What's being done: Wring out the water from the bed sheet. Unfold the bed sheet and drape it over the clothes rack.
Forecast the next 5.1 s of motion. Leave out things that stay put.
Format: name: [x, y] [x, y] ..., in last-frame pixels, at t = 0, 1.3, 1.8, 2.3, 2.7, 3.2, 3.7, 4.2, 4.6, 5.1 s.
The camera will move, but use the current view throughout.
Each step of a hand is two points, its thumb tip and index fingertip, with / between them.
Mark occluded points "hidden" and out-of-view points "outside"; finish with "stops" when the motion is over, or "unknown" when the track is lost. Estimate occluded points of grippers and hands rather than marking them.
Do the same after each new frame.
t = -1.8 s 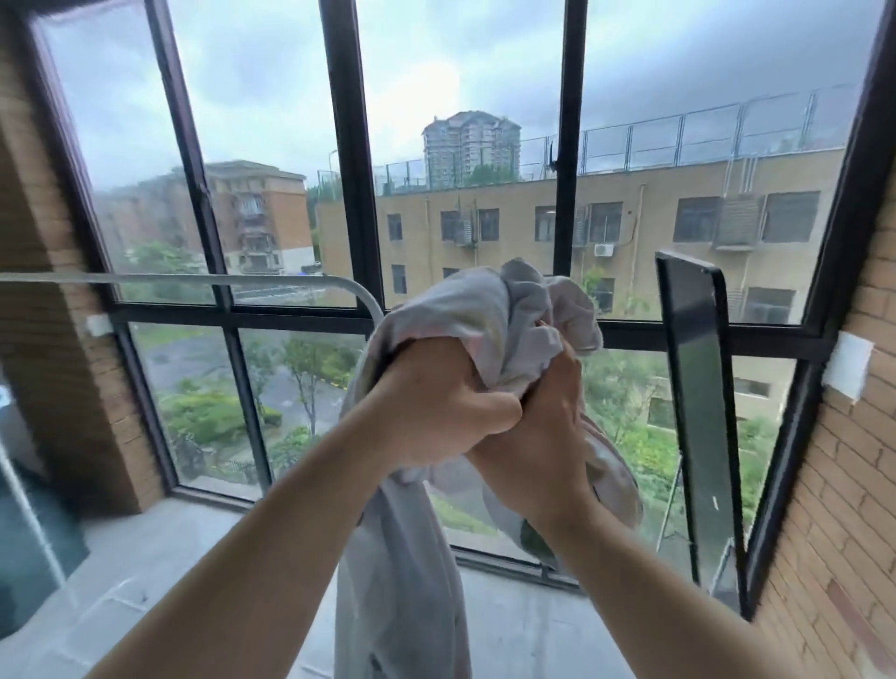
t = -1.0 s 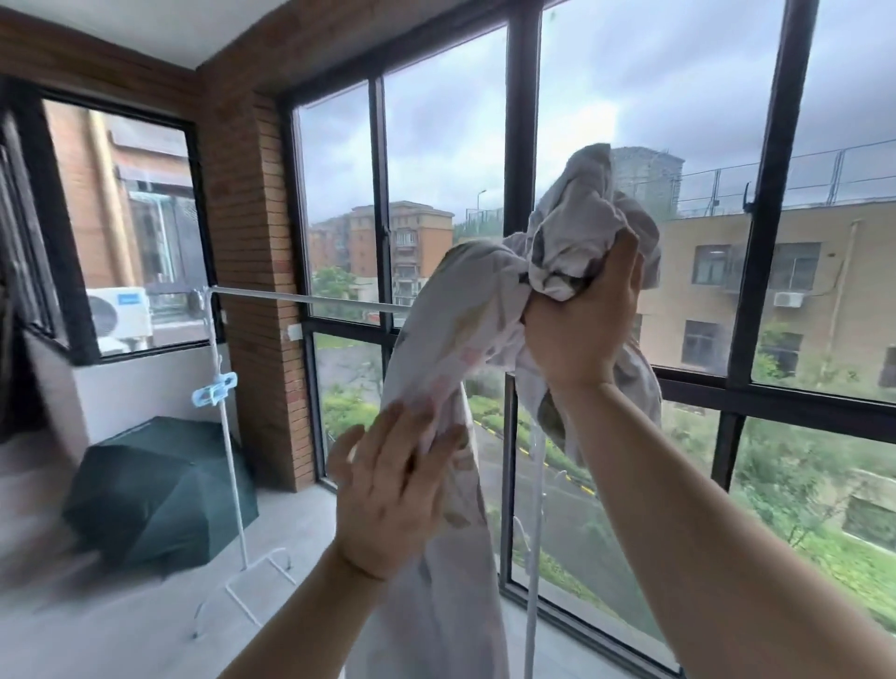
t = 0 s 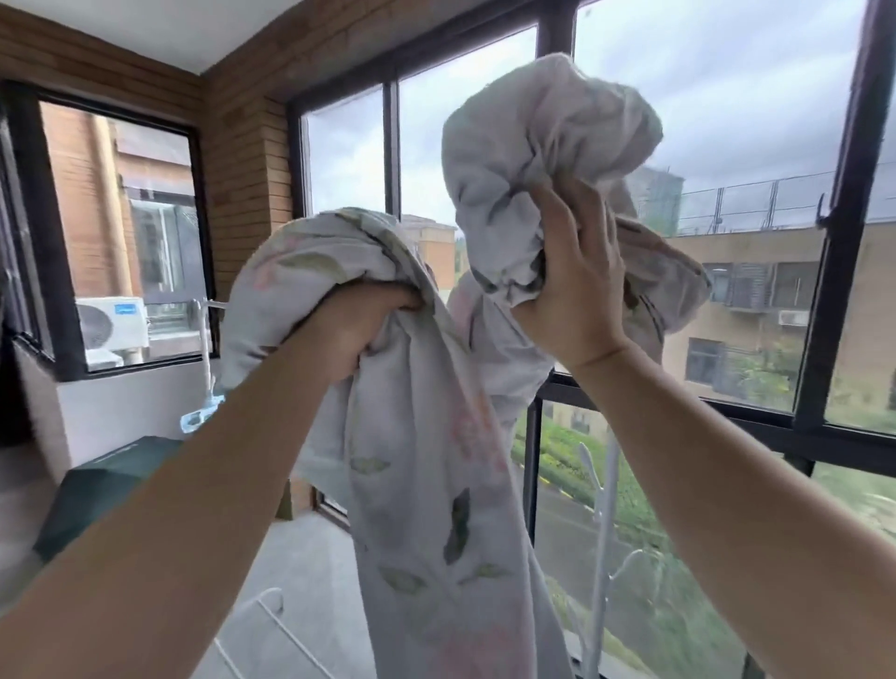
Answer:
white floral bed sheet: [448, 364] hidden [422, 436] [420, 437] [402, 401] [420, 345] [453, 457] [461, 478] [454, 491] [440, 484]
right hand: [507, 258]/[535, 184] [506, 335]/[504, 348] [490, 358]/[467, 336] [462, 368]/[418, 288] [473, 311]/[471, 302] [514, 327]/[512, 334] [472, 350]/[444, 328] [493, 350]/[461, 321] [479, 343]/[470, 322] [470, 355]/[458, 328]

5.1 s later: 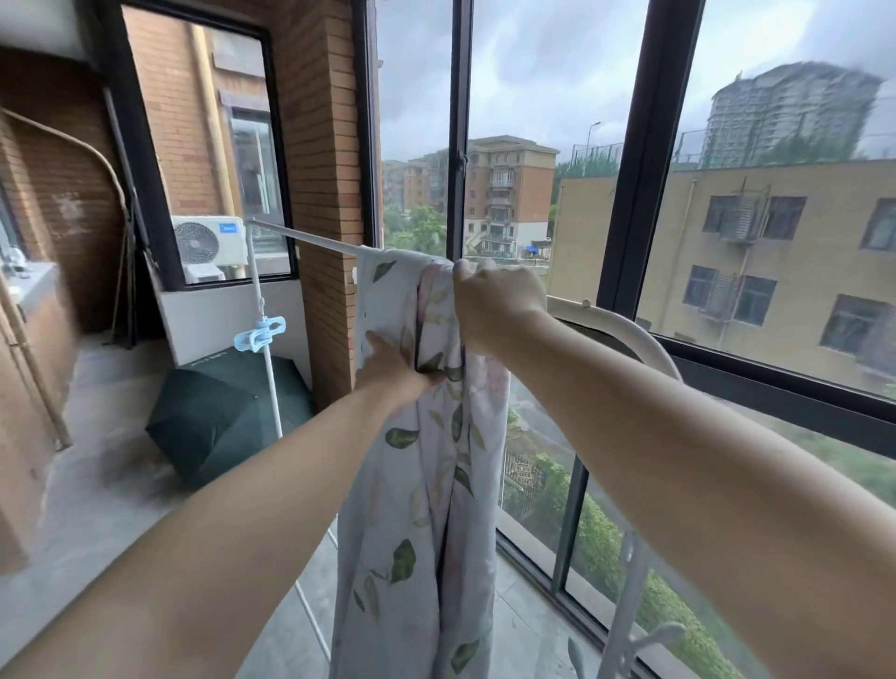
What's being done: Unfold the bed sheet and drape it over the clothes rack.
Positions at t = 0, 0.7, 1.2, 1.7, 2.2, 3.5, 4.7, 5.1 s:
white floral bed sheet: [427, 469] [405, 429] [389, 422] [398, 406] [387, 394] [357, 375] [346, 365] [346, 365]
left hand: [448, 374]/[373, 333] [399, 301]/[390, 301] [357, 297]/[358, 301] [350, 265]/[360, 269] [362, 274]/[361, 283] [330, 226]/[334, 222] [392, 246]/[388, 266] [385, 223]/[384, 242]
right hand: [481, 306]/[472, 265] [433, 286]/[442, 260] [453, 295]/[457, 269] [431, 252]/[468, 278] [438, 250]/[455, 282] [470, 251]/[472, 283] [460, 269]/[448, 273] [454, 260]/[447, 281]

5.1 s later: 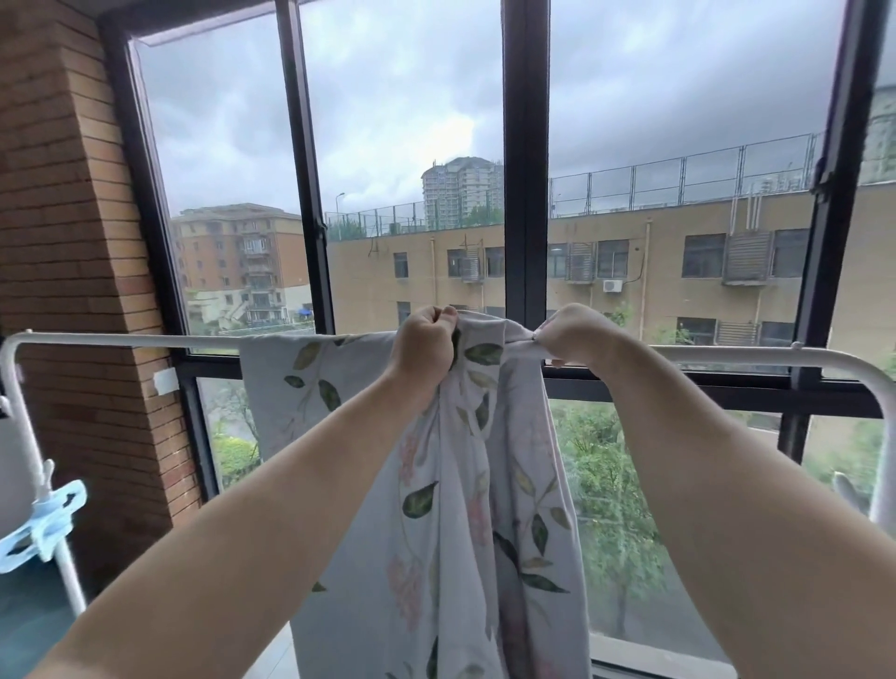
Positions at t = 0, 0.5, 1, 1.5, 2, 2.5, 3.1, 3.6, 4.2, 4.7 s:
white floral bed sheet: [441, 511] [434, 515] [426, 515] [443, 506] [427, 489] [391, 438] [315, 419] [323, 448] [307, 472] [283, 498]
left hand: [449, 306]/[460, 329] [488, 336]/[510, 346] [424, 346]/[395, 340] [326, 361]/[277, 347] [290, 359]/[288, 357] [280, 335]/[284, 324] [286, 289]/[296, 309] [294, 323]/[302, 325] [266, 305]/[290, 316] [266, 339]/[280, 344]
right hand: [546, 336]/[546, 361] [534, 355]/[545, 345] [561, 334]/[545, 355] [579, 307]/[571, 322] [496, 249]/[487, 245] [401, 189]/[398, 194] [255, 243]/[264, 256] [367, 322]/[386, 330] [394, 309]/[398, 326] [330, 335]/[323, 358]

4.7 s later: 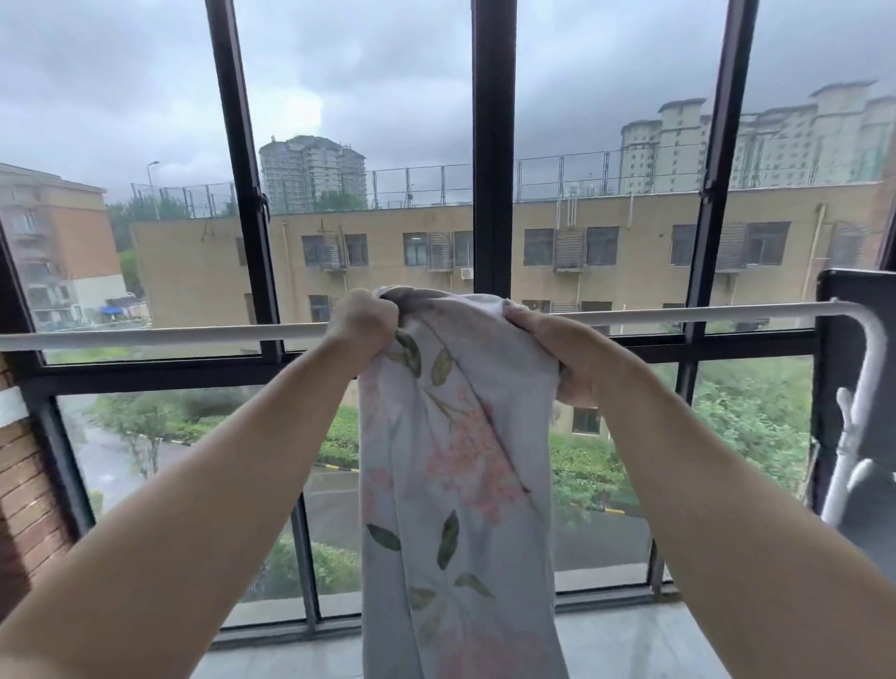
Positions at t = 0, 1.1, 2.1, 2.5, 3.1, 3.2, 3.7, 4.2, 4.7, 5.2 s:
white floral bed sheet: [459, 483] [463, 459] [443, 465] [445, 472] [441, 454] [439, 455] [427, 478] [459, 480] [472, 507] [482, 523]
left hand: [383, 317]/[394, 323] [352, 267]/[367, 260] [249, 292]/[271, 301] [361, 292]/[307, 300] [280, 290]/[293, 278] [238, 282]/[258, 271] [433, 342]/[416, 303] [400, 336]/[406, 311] [474, 360]/[470, 311] [538, 325]/[523, 298]
right hand: [503, 306]/[482, 331] [561, 272]/[545, 277] [541, 276]/[546, 287] [545, 278]/[561, 305] [561, 276]/[556, 294] [574, 271]/[565, 280] [582, 300]/[576, 308] [679, 266]/[670, 269] [678, 330]/[673, 358] [700, 315]/[685, 325]

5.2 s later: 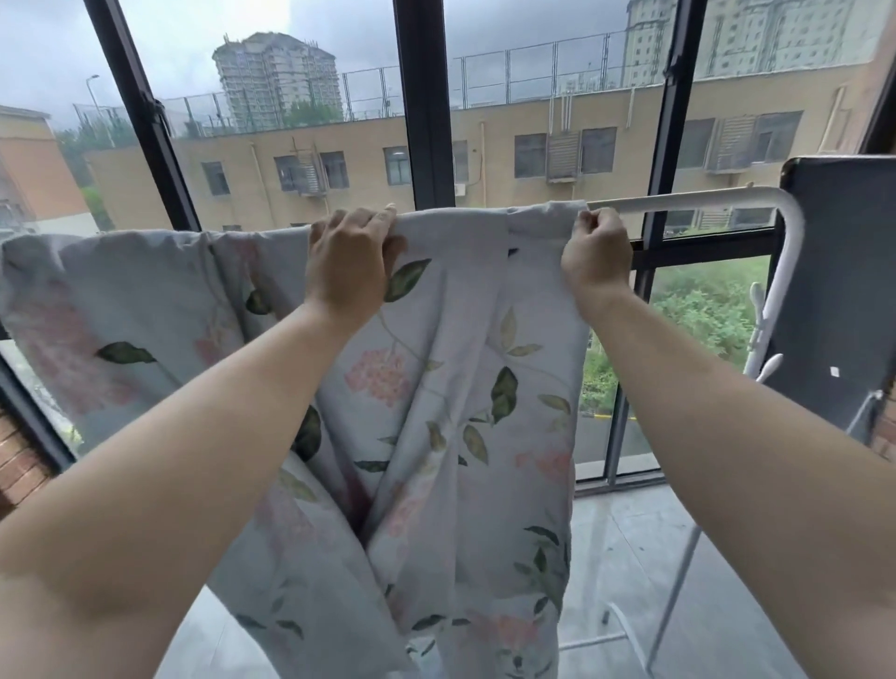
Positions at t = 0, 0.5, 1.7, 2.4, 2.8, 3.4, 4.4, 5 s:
white floral bed sheet: [350, 441] [356, 441] [385, 384] [406, 385] [393, 388] [393, 391] [445, 389] [440, 396]
left hand: [398, 234]/[386, 204] [386, 279]/[389, 272] [454, 218]/[443, 221] [409, 182]/[384, 217] [359, 177]/[325, 230] [300, 215]/[298, 207] [426, 202]/[427, 210] [454, 212]/[445, 221]
right hand: [587, 213]/[575, 226] [572, 286]/[567, 305] [594, 188]/[584, 205] [628, 131]/[620, 147] [657, 154]/[642, 169] [708, 165]/[696, 184] [739, 182]/[720, 192] [757, 188]/[762, 190]

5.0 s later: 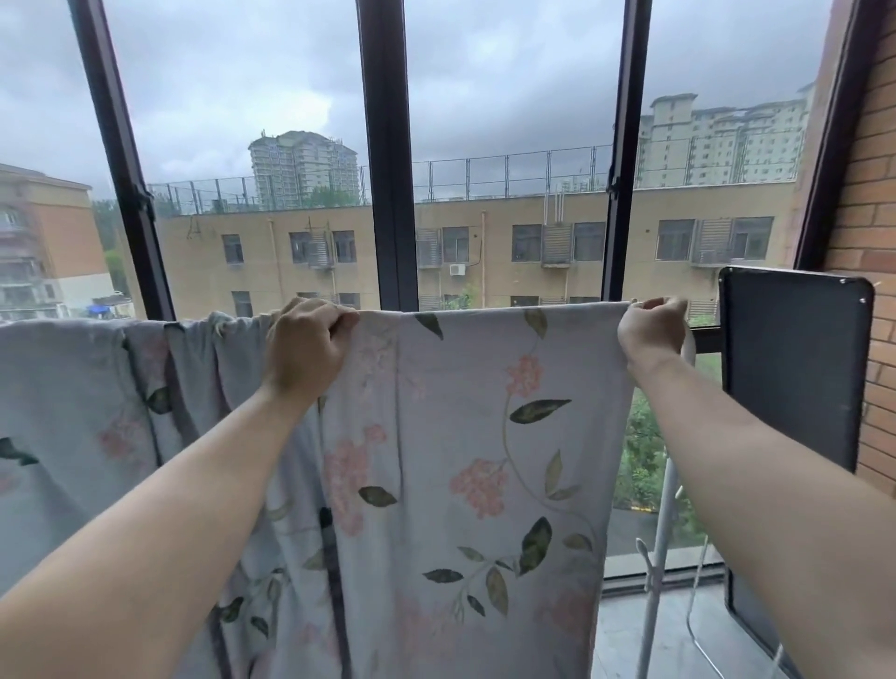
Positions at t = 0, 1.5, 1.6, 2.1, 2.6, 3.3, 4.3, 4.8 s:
white floral bed sheet: [322, 497] [288, 503] [282, 505] [263, 502] [273, 492] [265, 495] [16, 546] outside
left hand: [348, 314]/[345, 321] [126, 360]/[112, 336] [116, 373]/[111, 339] [67, 356]/[94, 325] [19, 297]/[38, 312] outside outside outside
right hand: [643, 304]/[651, 305] [204, 319]/[253, 332] [218, 320]/[255, 332] [209, 325]/[216, 307] [135, 315]/[173, 340] [151, 321]/[176, 342] outside outside

